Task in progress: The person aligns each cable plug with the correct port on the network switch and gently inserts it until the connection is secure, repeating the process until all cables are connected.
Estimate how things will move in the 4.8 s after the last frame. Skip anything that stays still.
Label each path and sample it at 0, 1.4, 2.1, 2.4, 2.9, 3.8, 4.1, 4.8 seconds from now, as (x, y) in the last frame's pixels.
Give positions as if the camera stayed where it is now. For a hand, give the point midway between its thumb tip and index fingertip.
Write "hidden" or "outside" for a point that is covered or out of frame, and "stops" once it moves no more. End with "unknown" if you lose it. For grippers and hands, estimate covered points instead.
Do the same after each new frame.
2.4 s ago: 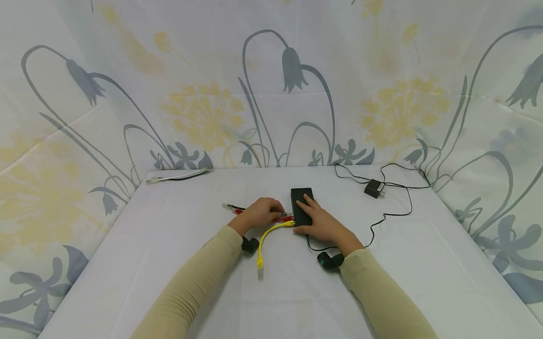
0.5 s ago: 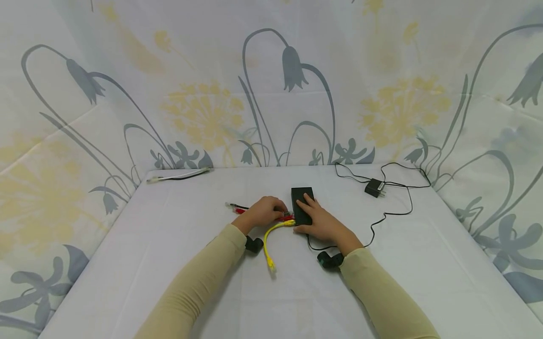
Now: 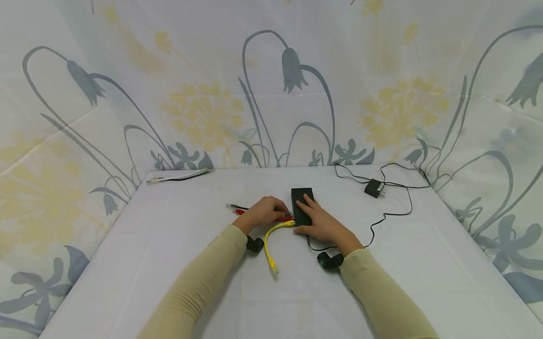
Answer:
left hand: (288, 213) (263, 213) (242, 205) (237, 203) (229, 195) (212, 184) (207, 181) (203, 179)

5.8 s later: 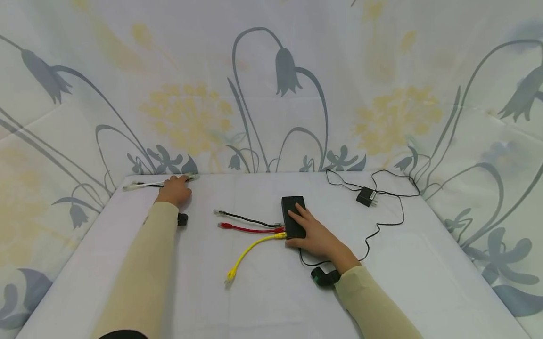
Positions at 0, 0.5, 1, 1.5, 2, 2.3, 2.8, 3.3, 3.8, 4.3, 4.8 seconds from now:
black ethernet cable: (164, 186) (171, 189) (178, 192) (184, 192) (192, 186) (189, 176) (178, 177) (194, 180) (204, 188) (214, 195) (222, 200)
left hand: (190, 183) (198, 187) (205, 189) (209, 185) (212, 181) (206, 169) (194, 158) (213, 169) (226, 177) (237, 185) (245, 192)

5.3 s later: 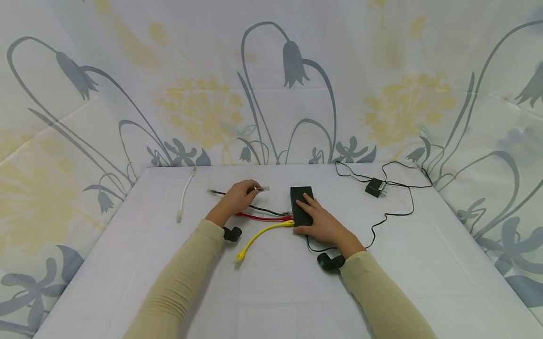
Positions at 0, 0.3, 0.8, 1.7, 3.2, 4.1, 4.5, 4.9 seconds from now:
black ethernet cable: (238, 194) (242, 197) (246, 199) (254, 204) (256, 209) stops
left hand: (262, 190) (267, 194) (272, 198) (279, 202) (283, 209) stops

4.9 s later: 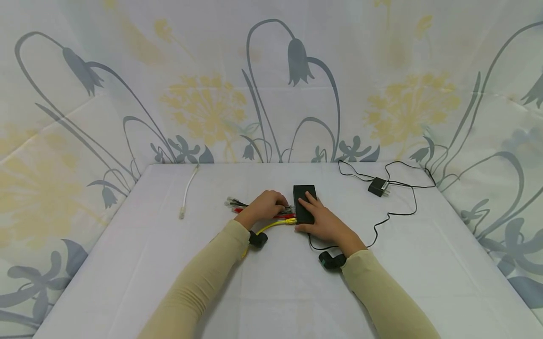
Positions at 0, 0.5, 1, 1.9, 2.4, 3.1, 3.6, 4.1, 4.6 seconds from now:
left hand: (289, 206) (289, 206) (288, 207) (268, 201) (250, 196) (229, 192) (215, 188) (203, 186) (198, 192)

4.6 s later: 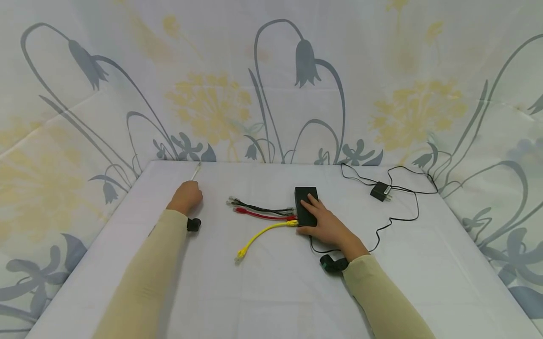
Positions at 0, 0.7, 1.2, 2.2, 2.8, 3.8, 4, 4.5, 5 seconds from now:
white ethernet cable: (189, 186) (189, 193) (188, 199) (193, 199) (204, 201) (214, 199) (218, 198) (223, 197) (226, 194)
left hand: (200, 190) (198, 186) (202, 194) (223, 187) (232, 184) (244, 189) (248, 189) (253, 189) (257, 185)

